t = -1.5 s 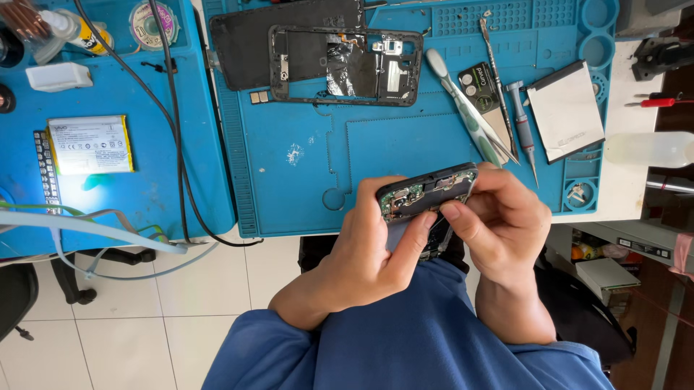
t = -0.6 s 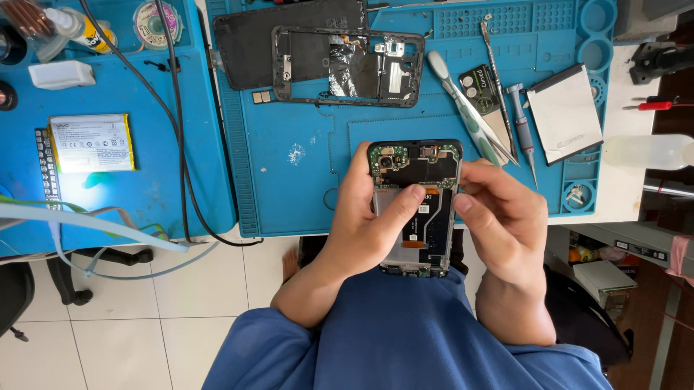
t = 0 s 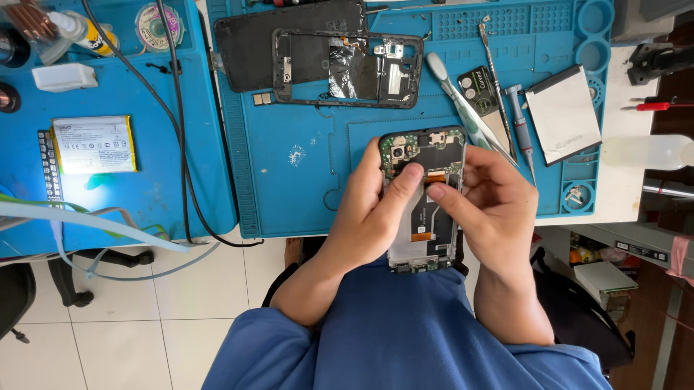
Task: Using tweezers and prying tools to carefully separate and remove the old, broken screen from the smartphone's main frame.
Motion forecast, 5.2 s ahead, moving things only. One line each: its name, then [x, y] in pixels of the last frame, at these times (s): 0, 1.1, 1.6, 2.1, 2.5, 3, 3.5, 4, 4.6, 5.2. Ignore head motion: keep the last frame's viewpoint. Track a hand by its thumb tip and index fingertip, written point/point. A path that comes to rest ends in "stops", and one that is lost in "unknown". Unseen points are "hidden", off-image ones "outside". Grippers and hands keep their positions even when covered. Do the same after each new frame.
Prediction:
opened smartphone with exposed circuit board: [422, 200] [427, 201] [386, 170] [348, 182] [343, 166] [391, 184] [369, 173] [372, 166] [378, 160] [372, 157]
silver Infinix battery: [563, 115] [563, 115] [563, 115] [563, 115] [563, 115] [563, 115] [563, 115] [563, 115] [579, 99] [578, 101]
green and white toothbrush: [463, 108] [463, 108] [475, 110] [517, 90] [508, 84] [527, 85] stops
metal tweezers: [481, 126] [481, 126] [483, 108] [533, 85] [529, 73] [539, 82] stops
left hand: [419, 168]/[423, 140] [423, 200]/[424, 129] [376, 164]/[342, 118] [339, 176]/[312, 136] [342, 169]/[284, 112] [393, 190]/[352, 127] [372, 177]/[335, 121] [371, 172]/[337, 112] [374, 140]/[362, 111] [369, 135]/[354, 113]
right hand: [437, 186]/[451, 157] [448, 175]/[457, 157] [485, 139]/[492, 128] [525, 126]/[530, 120] [516, 113]/[536, 106] [425, 200]/[432, 180] [556, 122]/[560, 116] [570, 110]/[622, 71] [592, 100]/[617, 76] [579, 117]/[615, 85]

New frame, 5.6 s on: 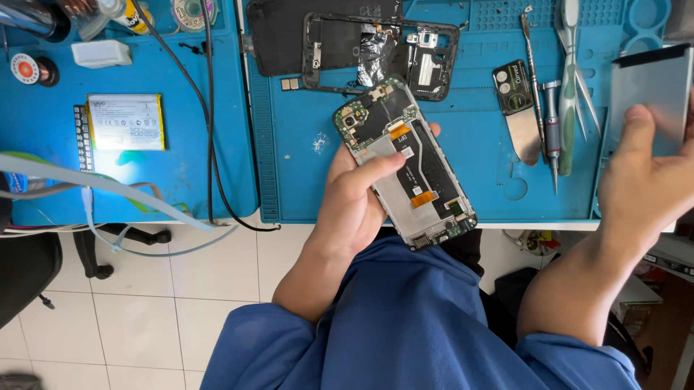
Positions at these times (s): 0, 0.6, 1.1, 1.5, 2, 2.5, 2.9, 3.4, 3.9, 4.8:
opened smartphone with exposed circuit board: [404, 165] [418, 171] [420, 172] [423, 171] [425, 176] [430, 180] [428, 177] [433, 159] [436, 152] [442, 152]
silver Infinix battery: [651, 102] [640, 119] [610, 119] [615, 118] [620, 125] [640, 122] [637, 128] [580, 145] [462, 169] [458, 167]
left hand: [405, 153]/[413, 115] [419, 161]/[431, 122] [423, 159]/[436, 130] [424, 156]/[439, 126] [424, 160]/[440, 131] [421, 159]/[435, 126] [418, 154]/[436, 127] [425, 181]/[429, 108] [426, 188]/[428, 126] [442, 175]/[436, 124]
right hand: [644, 111]/[681, 94] [627, 133]/[660, 115] [600, 142]/[621, 123] [602, 140]/[622, 119] [601, 146]/[621, 124] [621, 155]/[644, 118] [622, 155]/[640, 118] [574, 196]/[576, 134] [434, 202]/[466, 162] [431, 205]/[451, 167]

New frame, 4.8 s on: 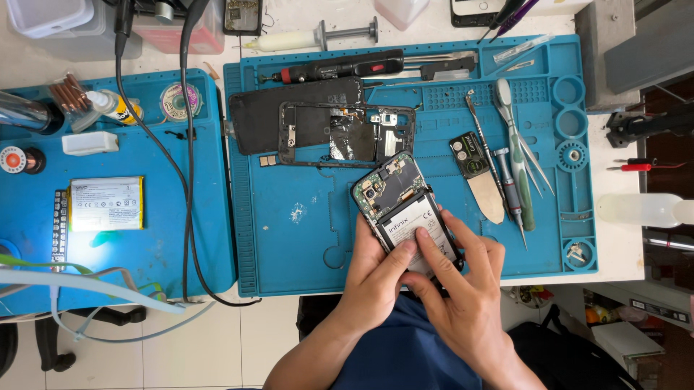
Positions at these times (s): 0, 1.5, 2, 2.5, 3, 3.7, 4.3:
opened smartphone with exposed circuit board: [408, 220] [414, 255] [420, 255] [420, 254] [417, 258] [352, 229] [372, 236]
silver Infinix battery: [419, 236] [417, 269] [423, 271] [423, 269] [418, 274] [365, 235] [383, 237]
left hand: [410, 242]/[400, 194] [423, 270]/[411, 239] [428, 279]/[408, 254] [427, 279]/[411, 252] [426, 260]/[414, 220] [352, 228]/[318, 193] [354, 273]/[315, 200]
right hand: [405, 271]/[419, 233] [444, 242]/[457, 227] [450, 238]/[458, 228] [446, 237]/[464, 228] [443, 225]/[471, 231] [421, 252]/[421, 229] [442, 231]/[447, 203]

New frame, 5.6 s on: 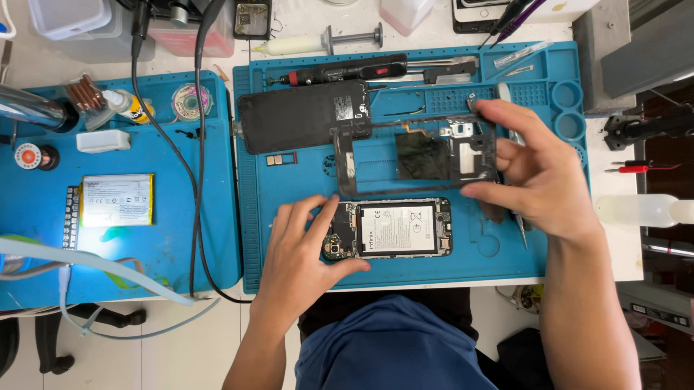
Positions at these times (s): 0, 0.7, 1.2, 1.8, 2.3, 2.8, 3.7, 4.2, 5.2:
opened smartphone with exposed circuit board: [386, 229] [386, 229] [386, 229] [386, 229] [386, 229] [386, 229] [422, 164] [420, 158] [420, 158]
silver Infinix battery: [397, 229] [397, 229] [397, 229] [397, 229] [397, 229] [397, 229] [428, 174] [424, 168] [424, 168]
black plastic phone midframe: [415, 157] [443, 215] [460, 235] [425, 224] [397, 260] [381, 255] [348, 264] [382, 259] [393, 263]
metal tweezers: [535, 151] [535, 151] [535, 151] [535, 151] [535, 151] [535, 151] [535, 151] [535, 151] [574, 243]
left hand: [369, 266]/[338, 198] [394, 232]/[401, 209] [396, 250]/[406, 229] [378, 247]/[382, 233] [375, 220]/[403, 192] [351, 218]/[372, 190] [320, 230]/[346, 205] [354, 212]/[388, 195] [357, 208]/[395, 178]
right hand: [470, 194]/[486, 109] [499, 192]/[508, 155] [458, 200]/[435, 204] [461, 233]/[457, 202] [429, 251]/[419, 225] [481, 210]/[482, 196] [408, 208]/[466, 168] [491, 174]/[505, 167] [538, 232]/[552, 231]

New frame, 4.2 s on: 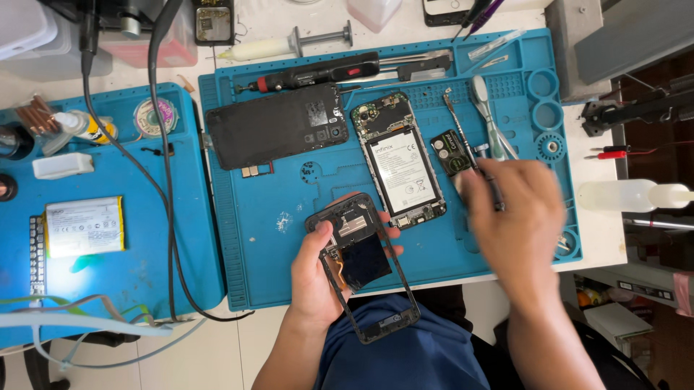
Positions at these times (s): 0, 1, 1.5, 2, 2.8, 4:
black plastic phone midframe: [362, 266] [374, 271] [376, 301] [382, 307] [383, 316] [389, 310]
metal tweezers: [506, 145] [544, 247] [462, 278] [450, 283] [470, 278] [451, 288]
left hand: [330, 221]/[366, 199] [333, 218]/[371, 182] [331, 233]/[393, 222] [332, 244]/[389, 228] [330, 249]/[395, 237] [332, 257]/[392, 234]
right hand: [469, 171]/[482, 162] [518, 228]/[531, 226] [448, 269]/[460, 265] [444, 279]/[453, 279] [460, 275]/[475, 273] [441, 279]/[454, 283]

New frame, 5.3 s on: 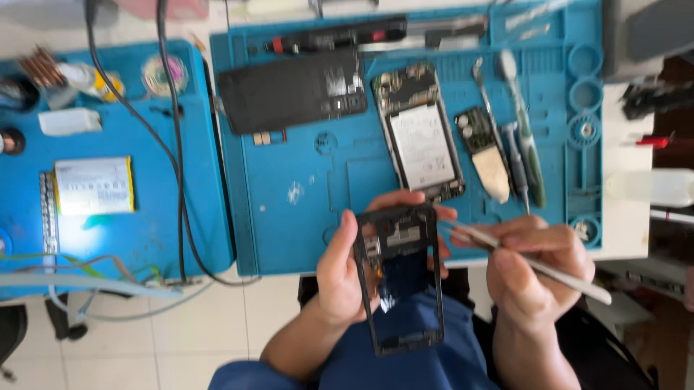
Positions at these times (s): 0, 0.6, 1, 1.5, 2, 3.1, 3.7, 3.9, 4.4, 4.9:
black plastic phone midframe: [400, 278] [401, 280] [400, 276] [397, 271] [401, 266] [405, 263] [399, 262] [398, 262] stops
metal tweezers: [527, 260] [529, 252] [526, 250] [504, 241] [483, 234] [442, 204] [437, 199] stops
left hand: [351, 207]/[425, 200] [355, 208]/[427, 203] [351, 205]/[422, 196] [350, 204]/[419, 191] [356, 205]/[426, 179] [373, 226]/[431, 188] [371, 210]/[433, 188] [372, 203]/[432, 187] [371, 195]/[434, 188] [365, 191]/[432, 187]
right hand: [502, 250]/[511, 249] [518, 248]/[508, 237] [513, 255]/[507, 244] [503, 257]/[515, 239] [481, 237]/[477, 211] [468, 232]/[450, 194] [472, 227]/[440, 186] [470, 225]/[440, 186] [466, 226]/[439, 187] [466, 222]/[446, 194]

